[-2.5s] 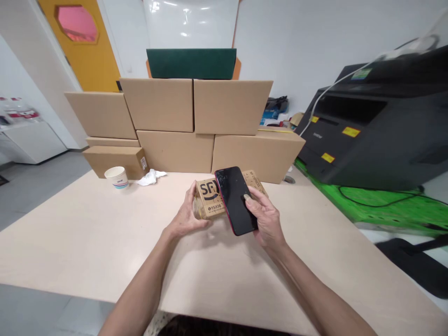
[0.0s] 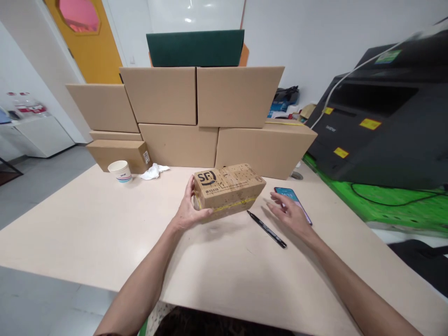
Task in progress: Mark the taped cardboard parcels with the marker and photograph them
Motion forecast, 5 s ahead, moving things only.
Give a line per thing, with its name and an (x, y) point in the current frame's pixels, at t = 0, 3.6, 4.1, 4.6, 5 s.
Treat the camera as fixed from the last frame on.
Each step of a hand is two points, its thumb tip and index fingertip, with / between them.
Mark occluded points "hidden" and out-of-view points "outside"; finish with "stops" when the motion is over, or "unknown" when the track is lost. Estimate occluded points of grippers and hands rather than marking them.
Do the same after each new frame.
small SF Express cardboard parcel with yellow tape: (228, 191) (252, 227) (268, 240) (252, 213) (257, 213)
left hand: (214, 211)/(193, 174) (229, 233)/(225, 187) (224, 213)/(218, 191) (238, 238)/(221, 190) (248, 246)/(227, 195)

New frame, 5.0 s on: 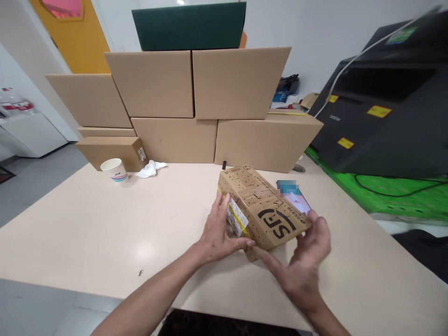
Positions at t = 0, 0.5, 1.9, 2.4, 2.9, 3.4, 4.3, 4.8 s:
small SF Express cardboard parcel with yellow tape: (260, 210) (250, 199) (235, 193) (244, 194) (258, 185) (257, 184) (240, 190) (239, 182)
right hand: (259, 244)/(319, 212) (284, 197)/(284, 189) (260, 206)/(248, 189) (232, 227)/(280, 193) (239, 217)/(298, 186) (256, 201)/(291, 176) (272, 192)/(259, 183) (275, 197)/(257, 185)

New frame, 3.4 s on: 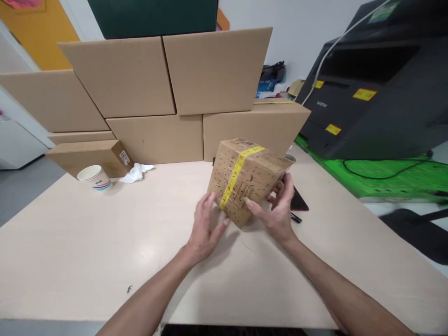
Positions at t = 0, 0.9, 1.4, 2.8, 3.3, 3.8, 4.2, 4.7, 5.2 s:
small SF Express cardboard parcel with yellow tape: (246, 181) (230, 190) (228, 181) (230, 205) (229, 201) (232, 199) (223, 196) (212, 191) (213, 192)
black marker pen: (295, 217) (295, 217) (295, 217) (295, 217) (295, 217) (295, 217) (295, 217) (270, 199) (274, 207)
left hand: (225, 224)/(214, 193) (189, 196)/(198, 196) (207, 216)/(196, 197) (193, 225)/(199, 186) (210, 234)/(180, 178) (217, 235)/(192, 186) (216, 230)/(184, 182) (211, 219)/(179, 181) (209, 217)/(176, 183)
right hand: (247, 200)/(281, 170) (263, 189)/(249, 180) (266, 193)/(247, 182) (266, 229)/(249, 181) (249, 222)/(247, 182) (241, 211)/(243, 187) (244, 210)/(247, 182) (273, 195)/(270, 191) (271, 196)/(263, 192)

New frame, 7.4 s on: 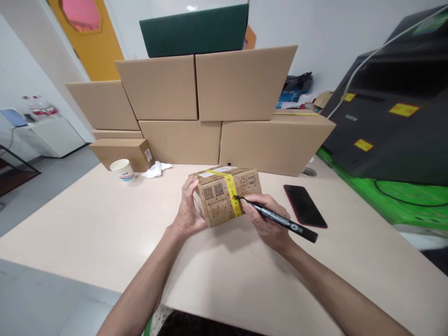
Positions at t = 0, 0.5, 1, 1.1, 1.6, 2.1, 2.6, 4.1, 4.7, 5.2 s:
small SF Express cardboard parcel with yellow tape: (227, 195) (227, 196) (229, 196) (230, 196) (229, 195) (230, 195) (228, 186) (243, 198) (250, 200) (254, 191)
black marker pen: (277, 218) (276, 227) (276, 241) (282, 250) (268, 252) stops
left hand: (221, 220)/(198, 181) (222, 219)/(198, 182) (221, 218)/(199, 182) (220, 217)/(199, 182) (222, 219)/(201, 181) (222, 219)/(200, 181) (219, 216)/(188, 173) (208, 203)/(212, 187) (222, 241)/(214, 182) (209, 216)/(205, 178)
right hand: (244, 203)/(244, 202) (242, 210)/(241, 212) (243, 219)/(240, 221) (247, 227)/(244, 230) (270, 229)/(255, 225) (291, 205)/(311, 197) (270, 207)/(276, 190) (313, 192)/(278, 176) (322, 198)/(285, 177) (304, 211)/(289, 183)

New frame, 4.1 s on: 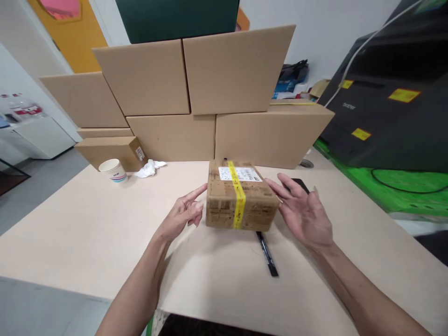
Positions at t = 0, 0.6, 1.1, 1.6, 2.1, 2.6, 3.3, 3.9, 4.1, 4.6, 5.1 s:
small SF Express cardboard parcel with yellow tape: (239, 195) (247, 198) (251, 188) (248, 185) (234, 195) (250, 190) (232, 185) (236, 191) stops
left hand: (203, 203)/(207, 185) (219, 242)/(209, 180) (205, 217)/(199, 177) (209, 209)/(205, 181) (204, 195)/(207, 179) (194, 196)/(199, 177) (198, 201)/(189, 172) (200, 190)/(215, 186) (196, 196)/(211, 184) (216, 220)/(215, 186) (210, 216)/(214, 184)
right hand: (312, 186)/(275, 170) (322, 193)/(283, 171) (303, 208)/(287, 178) (306, 201)/(284, 179) (270, 212)/(267, 183) (288, 191)/(276, 181) (293, 191)/(275, 178) (269, 193)/(259, 189) (271, 191)/(260, 191) (255, 204)/(248, 197) (269, 211)/(254, 191)

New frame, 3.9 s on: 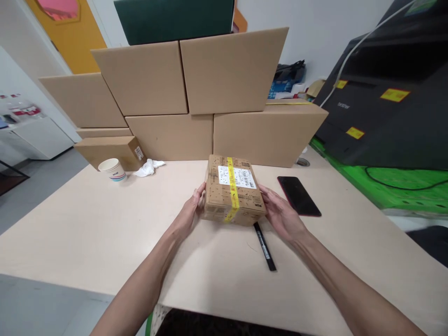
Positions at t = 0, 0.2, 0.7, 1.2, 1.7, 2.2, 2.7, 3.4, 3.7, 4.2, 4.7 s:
small SF Express cardboard parcel with yellow tape: (233, 189) (235, 188) (235, 188) (233, 189) (234, 189) (233, 191) (223, 194) (212, 182) (225, 177) (231, 172) (236, 183)
left hand: (197, 188)/(213, 185) (193, 194)/(209, 182) (213, 217)/(212, 184) (207, 212)/(211, 182) (216, 251)/(205, 190) (225, 228)/(226, 197) (202, 202)/(197, 176) (206, 197)/(175, 177) (195, 188)/(196, 177) (185, 184)/(201, 179) (199, 191)/(198, 182)
right hand: (265, 191)/(256, 187) (267, 189)/(256, 189) (251, 202)/(245, 195) (265, 208)/(251, 189) (277, 220)/(256, 188) (270, 194)/(253, 191) (273, 211)/(248, 190) (244, 221)/(240, 196) (271, 189)/(262, 180) (281, 189)/(270, 176) (292, 185)/(281, 172)

